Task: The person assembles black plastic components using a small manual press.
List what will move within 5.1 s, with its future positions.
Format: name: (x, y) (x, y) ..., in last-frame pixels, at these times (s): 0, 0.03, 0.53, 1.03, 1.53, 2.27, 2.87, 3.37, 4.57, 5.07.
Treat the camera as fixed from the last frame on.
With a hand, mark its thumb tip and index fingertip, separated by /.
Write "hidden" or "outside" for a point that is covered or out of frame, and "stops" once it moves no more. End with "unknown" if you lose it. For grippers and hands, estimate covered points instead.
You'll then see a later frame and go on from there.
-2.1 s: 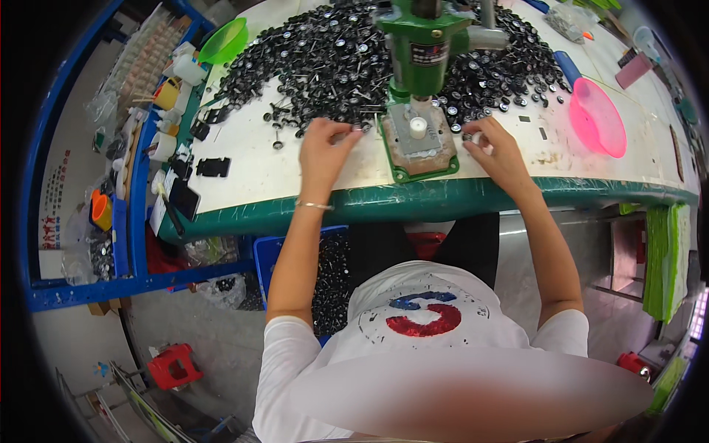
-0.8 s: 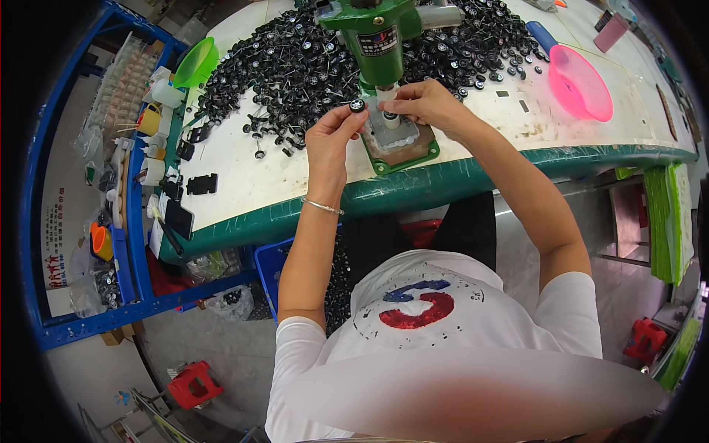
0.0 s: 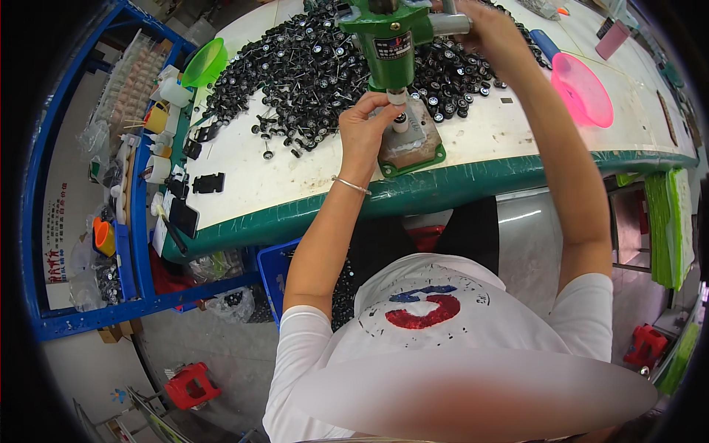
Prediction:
metal press lever: (449, 7) (450, 8) (451, 16) (474, 13) (451, 3) hidden hidden (449, 4) (448, 7) (465, 11)
metal axle with black wheel: (398, 107) (400, 108) (402, 108) (404, 108) (389, 118) (356, 157) stops
small black plastic wheel: (400, 117) (400, 117) (400, 117) (400, 117) (398, 121) (364, 151) stops
metal axle with black wheel: hidden hidden hidden hidden hidden (348, 133) (314, 124) (368, 107) (399, 106) (404, 103)
small black plastic wheel: hidden hidden hidden hidden hidden (468, 96) (415, 97) (396, 116) stops
left hand: (401, 108)/(401, 103) (402, 107)/(402, 102) (396, 113)/(397, 106) (400, 115)/(401, 108) (401, 111)/(400, 103) (346, 143)/(340, 137) (310, 127)/(308, 123) (372, 116)/(369, 109) (396, 112)/(396, 105) (395, 115)/(397, 110)
right hand: (454, 6)/(443, 16) outside/(444, 0) unknown

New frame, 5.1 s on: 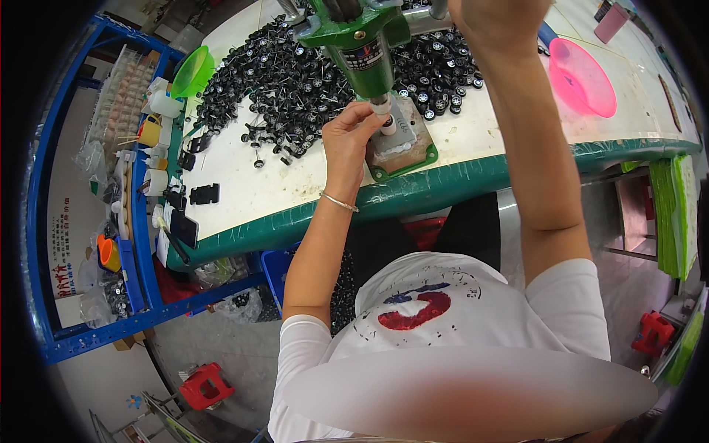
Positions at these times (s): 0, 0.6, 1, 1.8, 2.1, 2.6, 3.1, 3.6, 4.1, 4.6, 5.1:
metal press lever: (440, 8) outside outside outside outside outside outside (431, 2) (453, 11) (434, 6) outside
metal axle with black wheel: (383, 114) (378, 116) (329, 150) (313, 162) stops
small black plastic wheel: (387, 122) (387, 120) (362, 133) (321, 158) (307, 167) stops
metal axle with black wheel: hidden hidden hidden (329, 128) (297, 130) (361, 110) (385, 110) (384, 112) (388, 115) (385, 114) (335, 153)
small black plastic wheel: hidden hidden hidden (455, 100) (401, 107) (386, 118) (388, 122) (388, 122) (388, 122) (386, 122) (339, 152)
left hand: (384, 117)/(385, 111) (386, 112)/(386, 104) (333, 149)/(331, 147) (327, 129)/(321, 129) (296, 131)/(294, 124) (362, 120)/(359, 112) (386, 110)/(385, 105) (384, 114)/(383, 106) (387, 116)/(386, 109) (383, 113)/(382, 105) (335, 161)/(333, 158)

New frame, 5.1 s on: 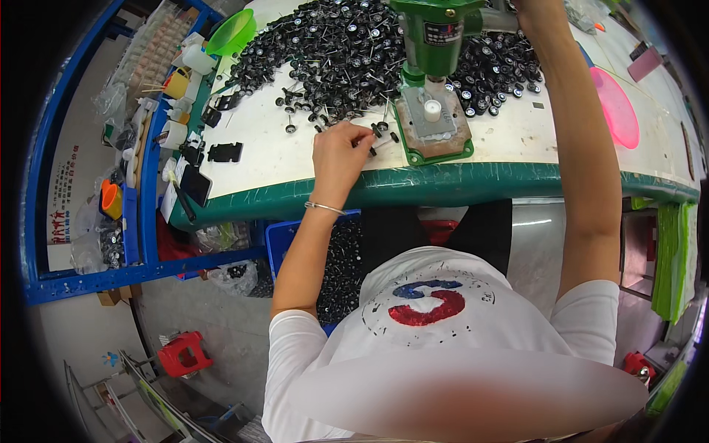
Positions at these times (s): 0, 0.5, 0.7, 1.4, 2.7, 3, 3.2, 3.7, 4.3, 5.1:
metal press lever: (498, 6) (499, 5) (499, 5) (499, 5) (504, 7) (519, 13) (534, 17) outside stops
metal axle with black wheel: (383, 144) (383, 144) (383, 144) (383, 144) (383, 144) (383, 144) (383, 144) (383, 144) (387, 151) (342, 197)
metal axle with black wheel: hidden (377, 125) (378, 124) (382, 99) (433, 99) (433, 101) (435, 101) (435, 99) (383, 137) (329, 199)
small black plastic wheel: hidden (494, 111) (495, 111) (434, 103) (434, 109) (434, 109) (434, 109) (434, 108) (390, 135) hidden
left hand: (372, 138)/(370, 135) (381, 127)/(380, 122) (380, 124)/(376, 119) (385, 105)/(384, 90) (433, 99)/(434, 93) (433, 101)/(434, 96) (435, 102)/(435, 97) (436, 101)/(435, 93) (394, 154)/(382, 144) (336, 209)/(335, 192)
right hand: outside (499, 110)/(500, 103) (493, 125)/(497, 112) (439, 95)/(435, 93) unknown

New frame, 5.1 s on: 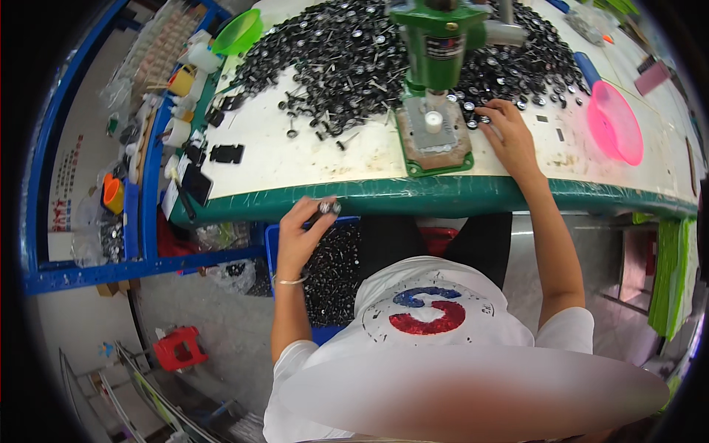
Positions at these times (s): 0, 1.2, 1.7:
metal axle with black wheel: (347, 142) (364, 152) (359, 147)
small black plastic wheel: (484, 119) (432, 116) (428, 115)
left hand: (331, 217)/(330, 200) (363, 159)/(364, 146) (360, 155)/(361, 149)
right hand: (483, 126)/(479, 111) (435, 126)/(433, 114) (427, 111)/(426, 107)

